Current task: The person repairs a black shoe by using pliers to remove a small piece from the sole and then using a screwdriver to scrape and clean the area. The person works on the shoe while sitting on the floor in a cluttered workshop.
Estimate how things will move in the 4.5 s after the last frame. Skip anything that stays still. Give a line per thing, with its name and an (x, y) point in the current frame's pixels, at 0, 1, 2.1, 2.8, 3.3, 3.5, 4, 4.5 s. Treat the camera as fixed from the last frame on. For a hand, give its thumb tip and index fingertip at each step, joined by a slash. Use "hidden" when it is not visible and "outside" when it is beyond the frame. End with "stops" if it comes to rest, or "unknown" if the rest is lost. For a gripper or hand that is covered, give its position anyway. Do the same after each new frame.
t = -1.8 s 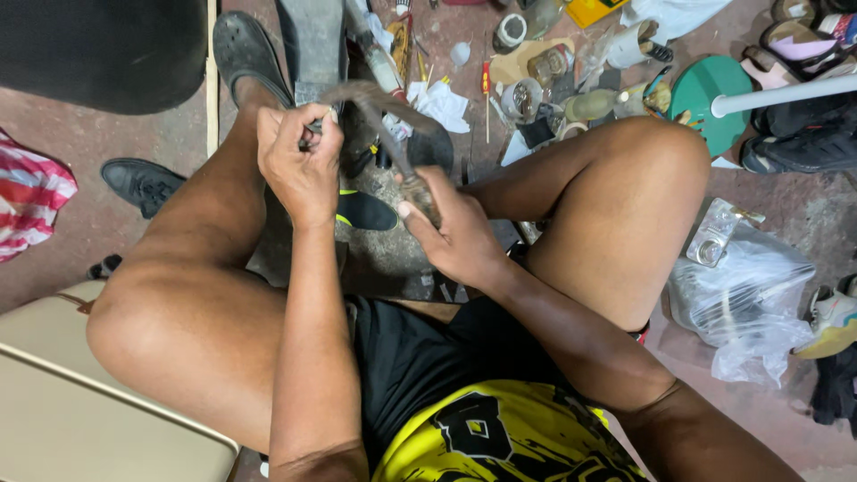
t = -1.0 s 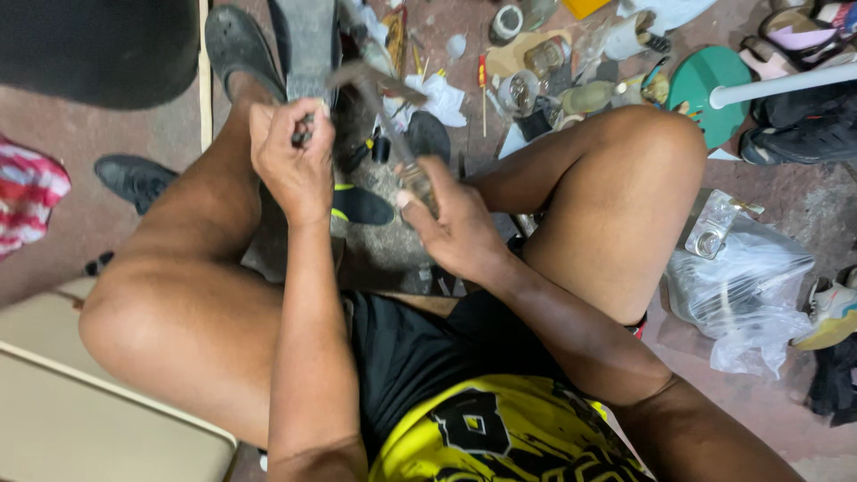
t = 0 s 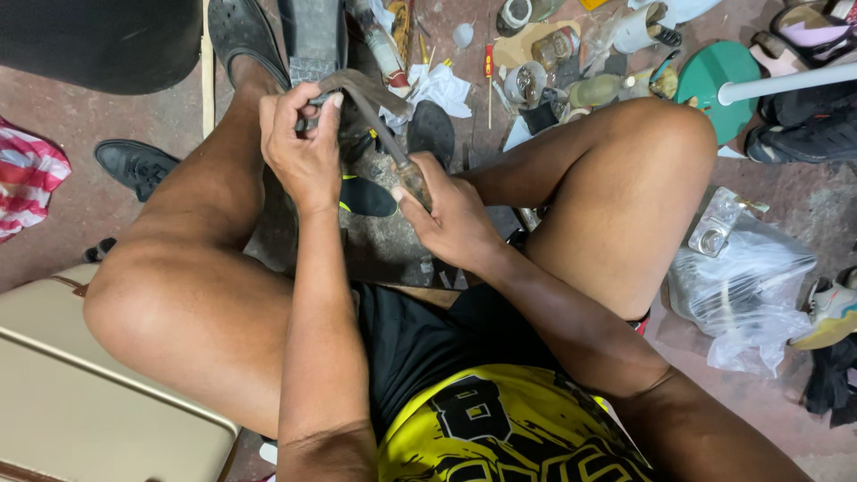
metal hammer with wooden handle: (384, 134) (400, 133) (653, 166) (499, 260) (498, 271) stops
black shoe with gray sole: (315, 29) (312, 33) (319, 31) (307, 61) (308, 56) (308, 55) (309, 50) outside
left hand: (335, 98)/(318, 88) (333, 94)/(286, 56) (334, 100)/(320, 89) (286, 112)/(279, 116) unknown
right hand: (395, 195)/(402, 161) (398, 196)/(405, 161) (601, 193)/(600, 143) (527, 272)/(523, 254) (522, 238)/(522, 235) (536, 221)/(534, 223) (478, 202)/(496, 190) (559, 208)/(582, 200)

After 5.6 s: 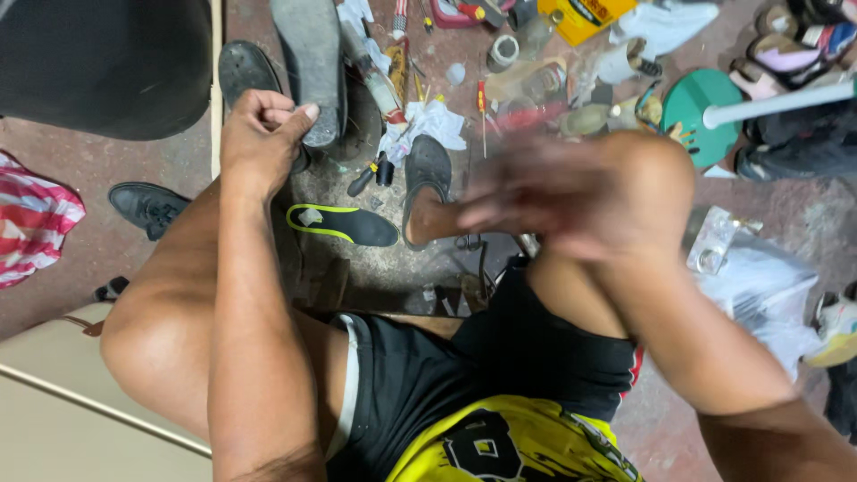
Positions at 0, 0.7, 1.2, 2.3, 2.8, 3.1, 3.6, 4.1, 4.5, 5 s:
red and black pliers: (516, 154) (362, 181) (429, 134) (755, 143) (562, 290) (547, 285) (520, 276) (492, 267) stops
wooden-handled screwdriver: (554, 236) (554, 236) (554, 236) (554, 236) (554, 236) (554, 236) (561, 237) (569, 109) (393, 146) (379, 147)
black shoe with gray sole: (311, 56) (318, 73) (319, 74) (332, 111) (332, 111) (332, 111) (332, 111) (312, 59) stops
left hand: (313, 110)/(290, 106) (326, 123)/(297, 113) (324, 121)/(288, 107) (257, 119)/(269, 142) unknown
right hand: (536, 187)/(499, 183) (365, 179)/(354, 194) (428, 123)/(424, 164) (750, 157)/(713, 189) (543, 286)/(545, 284) (553, 251)/(576, 243) (564, 205)/(563, 212) (515, 108)/(496, 85) (367, 143)/(340, 123) (360, 142)/(338, 132)

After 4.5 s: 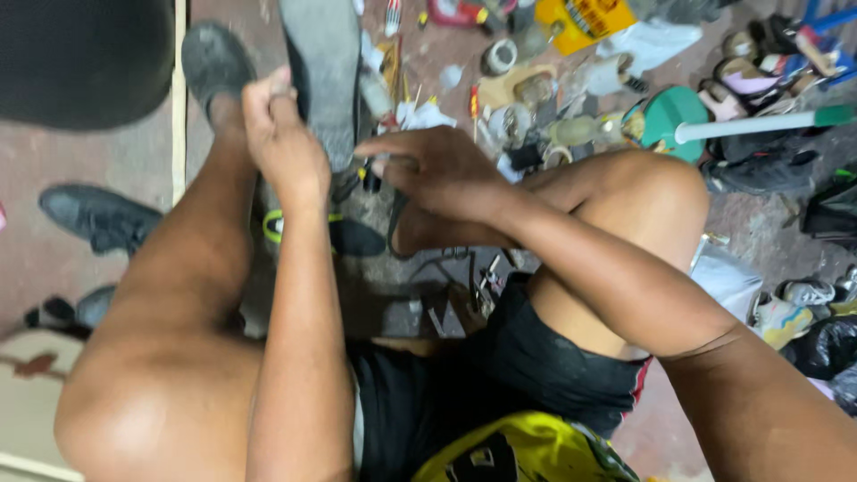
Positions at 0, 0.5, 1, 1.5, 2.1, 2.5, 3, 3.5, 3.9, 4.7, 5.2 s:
wooden-handled screwdriver: (399, 162) (384, 163) hidden hidden hidden (386, 128) (388, 137) (382, 139) hidden hidden (384, 137)
black shoe with gray sole: (324, 70) (323, 76) (316, 39) (304, 89) (325, 100) (325, 102) (330, 107) (331, 109) (328, 111) (323, 108) (335, 121)
left hand: (277, 93)/(289, 80) (272, 86)/(287, 86) (275, 76)/(281, 65) (274, 81)/(258, 74) (274, 75)/(267, 75) (269, 81)/(265, 83) (270, 76)/(265, 78) (277, 80)/(272, 95) (275, 82)/(272, 93) (290, 81)/(284, 96) (281, 84)/(274, 97)
right hand: (389, 168)/(358, 145) (381, 167)/(357, 155) (344, 157)/(341, 149) (362, 153)/(363, 144) (369, 112)/(376, 108) (377, 154)/(352, 145) (381, 156)/(354, 148) (382, 153)/(361, 149) (378, 159)/(376, 162) (377, 153)/(368, 148) (378, 156)/(359, 143)

